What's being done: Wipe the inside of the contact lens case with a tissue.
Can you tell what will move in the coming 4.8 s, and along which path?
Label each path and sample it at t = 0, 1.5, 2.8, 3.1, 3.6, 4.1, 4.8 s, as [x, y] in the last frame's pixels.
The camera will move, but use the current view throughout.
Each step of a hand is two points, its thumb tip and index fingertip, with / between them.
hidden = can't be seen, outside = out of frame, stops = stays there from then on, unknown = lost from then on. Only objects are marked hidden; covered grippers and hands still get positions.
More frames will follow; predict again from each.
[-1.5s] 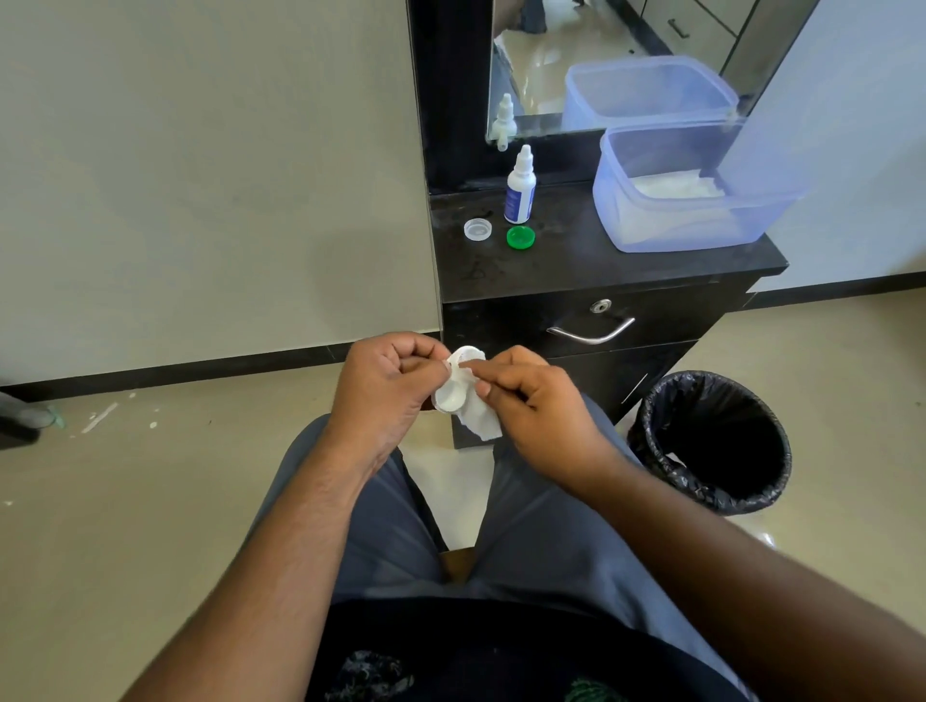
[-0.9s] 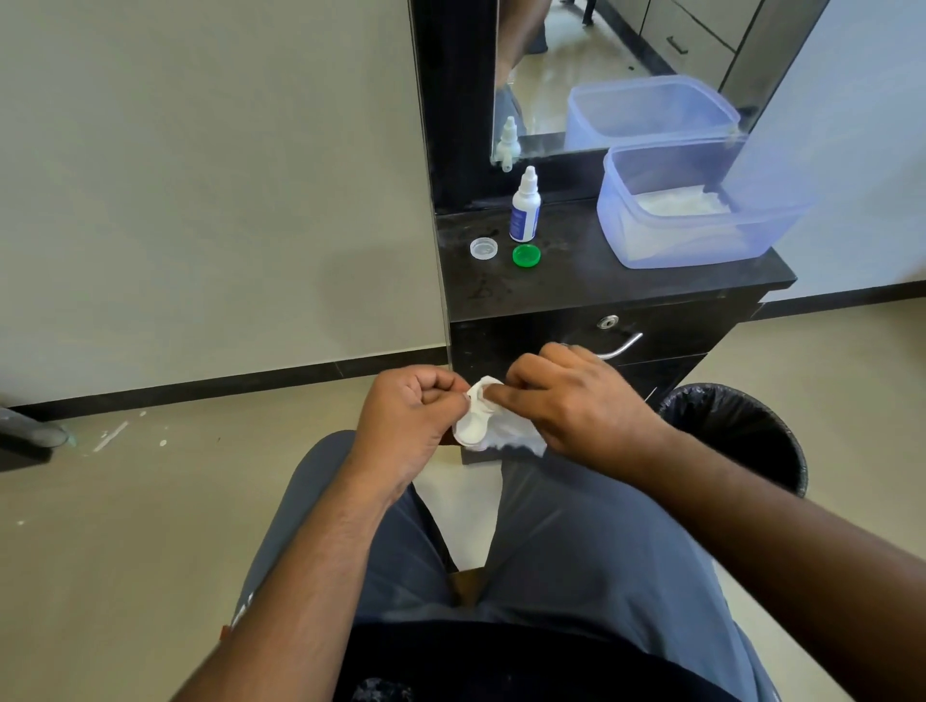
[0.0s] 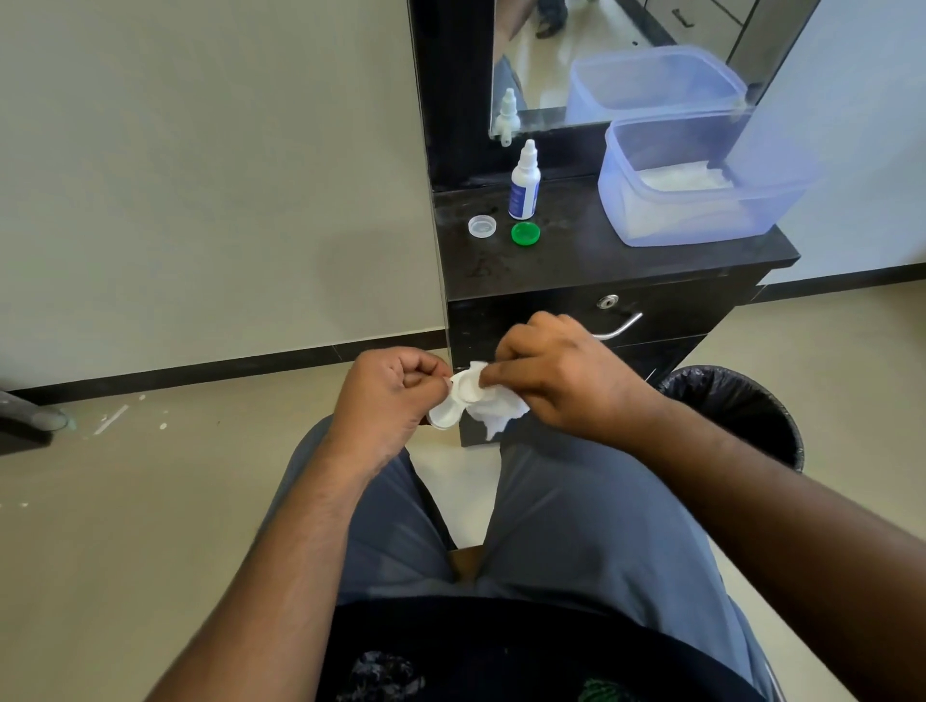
white contact lens case: [456, 400] [484, 371] [456, 356] [468, 359] [473, 367] [473, 371] [483, 384]
white tissue: [496, 405] [489, 404] [499, 371] [514, 354] [492, 415] [478, 380] [516, 420]
left hand: [445, 385]/[453, 379] [477, 368]/[457, 304] [443, 363]/[418, 344] [451, 355]/[425, 321] [460, 360]/[429, 328] [463, 369]/[444, 329] [470, 379]/[456, 329]
right hand: [504, 378]/[482, 373] [492, 334]/[486, 336] [516, 339]/[520, 344] [509, 339]/[507, 337] [493, 366]/[485, 354] [488, 383]/[482, 371] [499, 400]/[495, 379]

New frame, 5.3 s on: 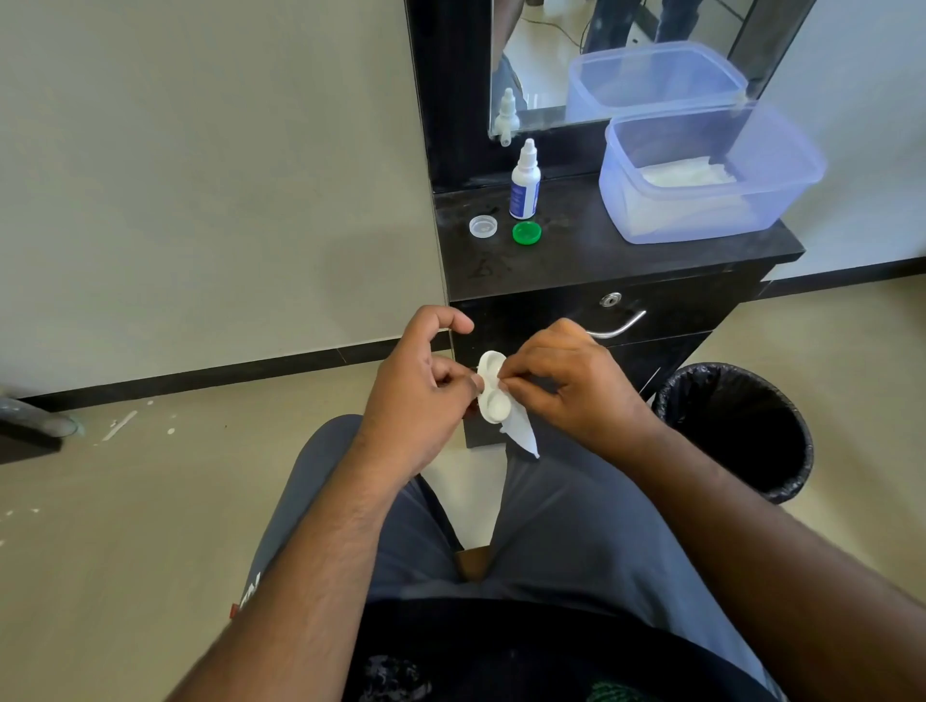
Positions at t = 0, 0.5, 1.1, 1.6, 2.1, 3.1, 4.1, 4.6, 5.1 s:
white contact lens case: [492, 386] [478, 388] [475, 388] [475, 389] [490, 384] [485, 384] [480, 398] [482, 354] [481, 364]
white tissue: [519, 427] [507, 429] [500, 438] [494, 445] [515, 435] [519, 434] [513, 399] [505, 385] [500, 397]
left hand: [480, 378]/[474, 330] [462, 380]/[453, 331] [460, 379]/[449, 349] [461, 381]/[450, 360] [470, 378]/[461, 359] [463, 378]/[450, 359] [477, 381]/[436, 252] [483, 364]/[472, 334] [473, 371]/[470, 365]
right hand: [501, 384]/[504, 377] [489, 393]/[489, 383] [484, 404]/[479, 393] [485, 402]/[485, 387] [506, 386]/[505, 363] [506, 381]/[515, 372] [490, 367]/[503, 345] [487, 330]/[517, 324] [493, 349]/[517, 344]

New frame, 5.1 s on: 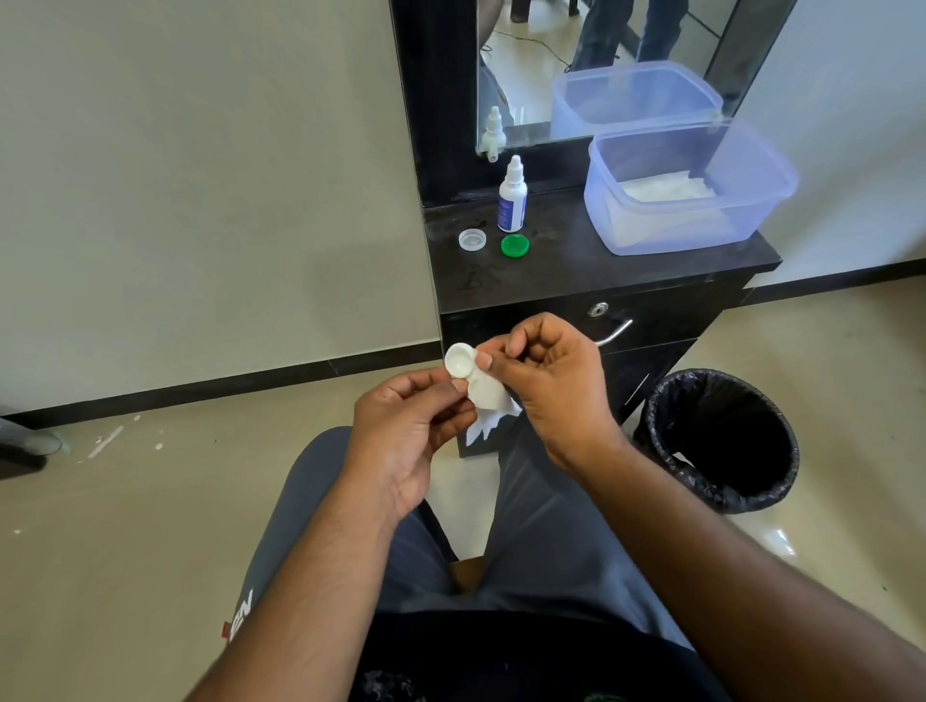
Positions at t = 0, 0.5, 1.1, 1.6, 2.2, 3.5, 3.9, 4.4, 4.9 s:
white contact lens case: [473, 375] [478, 368] [455, 347] [463, 354] [467, 353] [506, 371] [490, 390] [477, 391] [471, 404]
white tissue: [492, 407] [507, 406] [484, 422] [492, 400] [493, 395] [508, 398] [513, 378] [519, 362] [464, 370]
left hand: [465, 382]/[462, 376] [466, 379]/[479, 381] [446, 361]/[457, 366] [458, 372]/[468, 381] [470, 370]/[472, 397] [481, 389]/[474, 337] [476, 396]/[480, 394] [464, 393]/[465, 395] [457, 393]/[465, 400]
right hand: [484, 360]/[508, 355] [489, 358]/[508, 344] [489, 374]/[486, 354] [504, 362]/[512, 346] [505, 359]/[511, 348] [521, 348]/[530, 343] [519, 365]/[523, 344] [531, 339]/[528, 329] [476, 390]/[464, 372]

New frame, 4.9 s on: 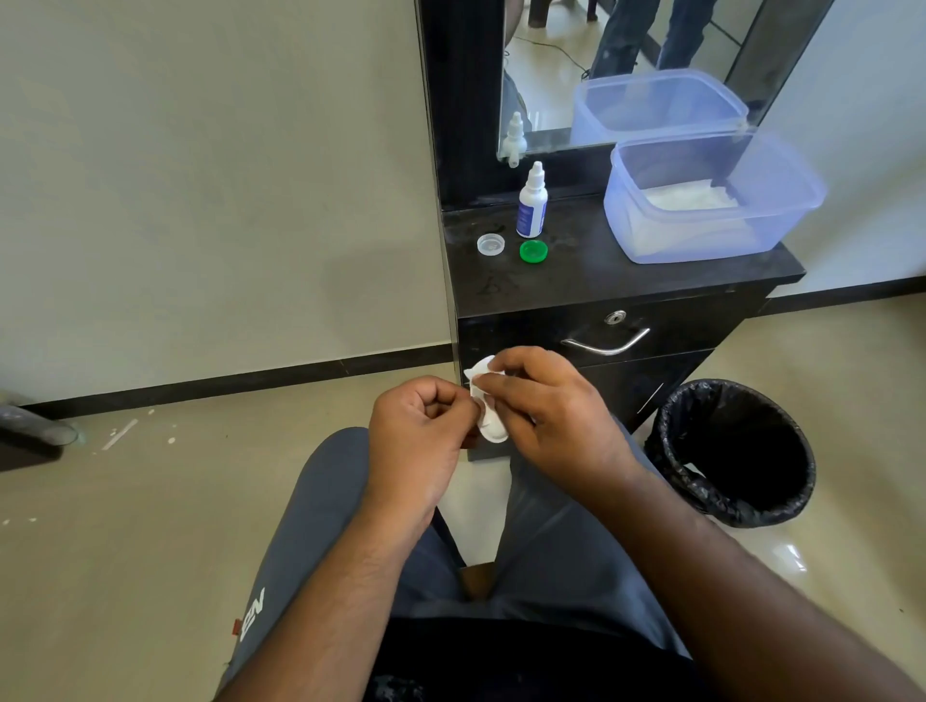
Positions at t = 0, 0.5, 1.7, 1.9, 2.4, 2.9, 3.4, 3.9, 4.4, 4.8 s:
white contact lens case: [489, 410] [487, 417] [476, 406] [477, 406] [471, 401] [472, 394] [479, 394] stops
white tissue: [482, 375] [475, 381] [496, 413] [495, 410] [465, 378] [494, 412] [504, 405] [509, 418] [507, 411] [513, 423]
left hand: [474, 398]/[483, 405] [476, 400]/[479, 407] [459, 396]/[466, 400] [456, 399]/[467, 400] [456, 398]/[461, 399] [455, 391]/[461, 392] [461, 388]/[468, 390] [461, 393]/[465, 397] stops
right hand: [493, 395]/[482, 376] [489, 401]/[479, 390] [491, 399]/[483, 365] [488, 395]/[483, 367] [492, 395]/[479, 369] [494, 396]/[491, 367] [513, 369]/[496, 352] [504, 371]/[487, 367] [496, 381]/[490, 377] [510, 379]/[504, 385]

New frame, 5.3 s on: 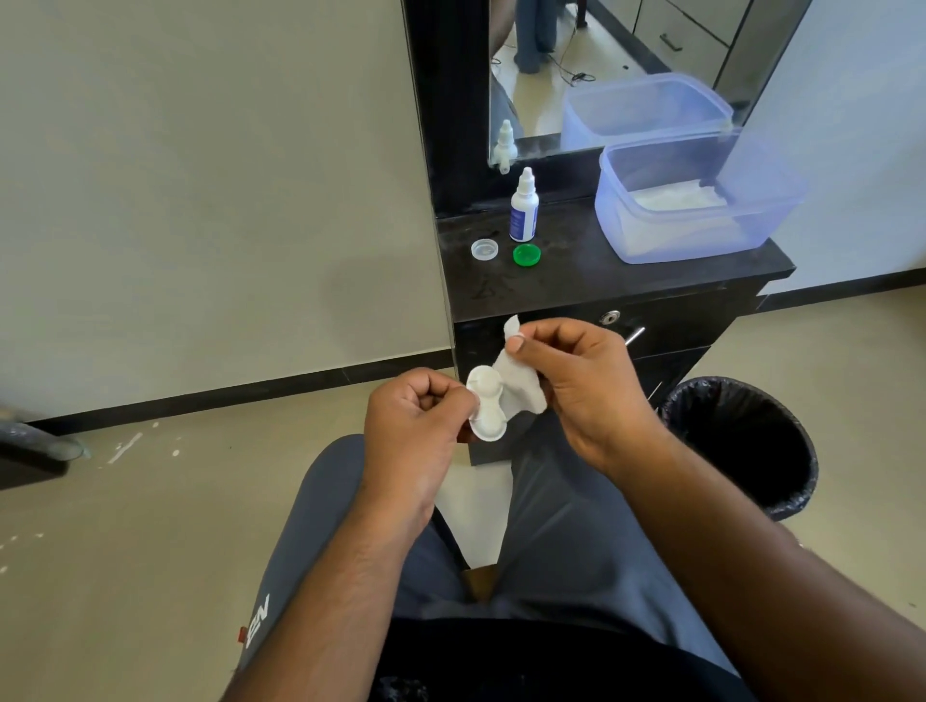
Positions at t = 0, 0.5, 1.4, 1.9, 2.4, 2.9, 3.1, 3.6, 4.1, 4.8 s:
white contact lens case: [486, 402] [480, 399] [485, 427] [468, 413] [484, 413] [487, 403] [500, 407] [488, 408] [489, 384] [503, 403]
white tissue: [519, 376] [494, 385] [468, 375] [454, 378] [464, 380] [517, 414] [526, 429] [509, 425] [497, 359] [517, 411]
left hand: [472, 397]/[477, 400] [466, 398]/[470, 399] [473, 406]/[475, 412] [455, 396]/[465, 400] [475, 401]/[480, 399] [477, 399]/[481, 400] [488, 403]/[490, 403] [477, 408]/[479, 408] [477, 386]/[477, 390] [494, 408]/[497, 408]
right hand: [513, 342]/[510, 338] [495, 384]/[490, 362] [482, 392]/[476, 378] [474, 388]/[469, 377] [480, 389]/[479, 376] [503, 392]/[499, 368] [498, 398]/[507, 370] [505, 385]/[494, 372] [514, 379]/[508, 375] [513, 404]/[501, 398]

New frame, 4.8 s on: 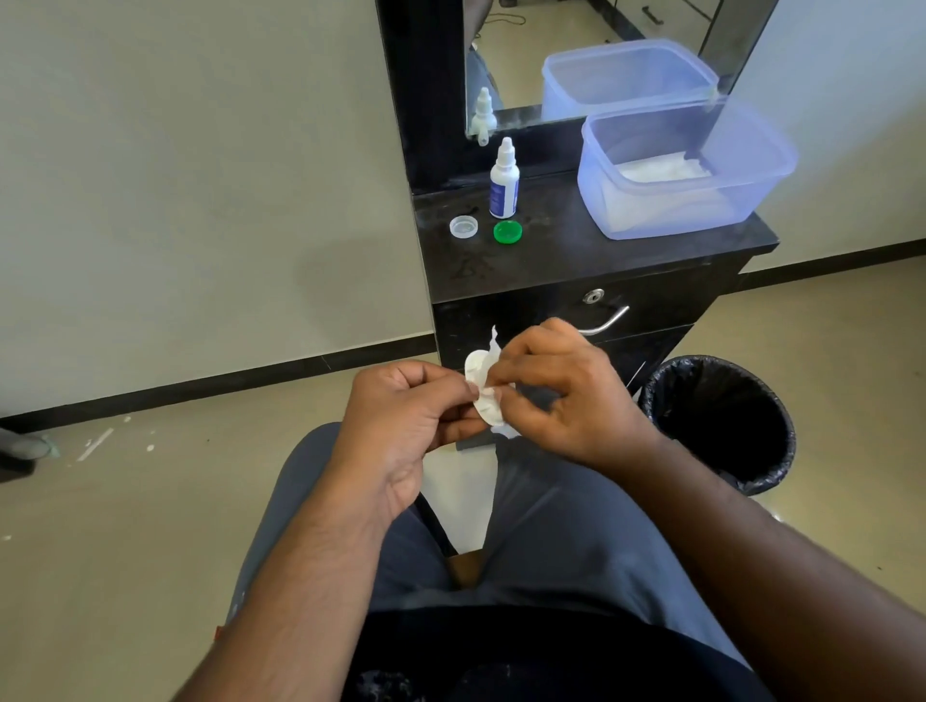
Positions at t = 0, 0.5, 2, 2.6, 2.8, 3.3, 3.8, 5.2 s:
white contact lens case: [483, 386] [480, 402] [470, 383] [460, 354] [451, 351] [447, 343] [440, 350] [462, 372]
white tissue: [498, 394] [493, 418] [500, 431] [481, 409] [481, 414] [475, 411] [483, 344] [477, 373]
left hand: [475, 392]/[477, 392] [471, 407]/[474, 411] [458, 383]/[458, 383] [451, 366]/[446, 366] [444, 366]/[439, 364] [447, 361]/[437, 360] [446, 369]/[447, 374] [468, 394]/[463, 395]
right hand: [494, 387]/[481, 381] [487, 403]/[478, 402] [497, 384]/[490, 378] [506, 365]/[490, 361] [493, 370]/[482, 366] [485, 366]/[475, 367] [469, 379]/[465, 372] [495, 388]/[487, 377]

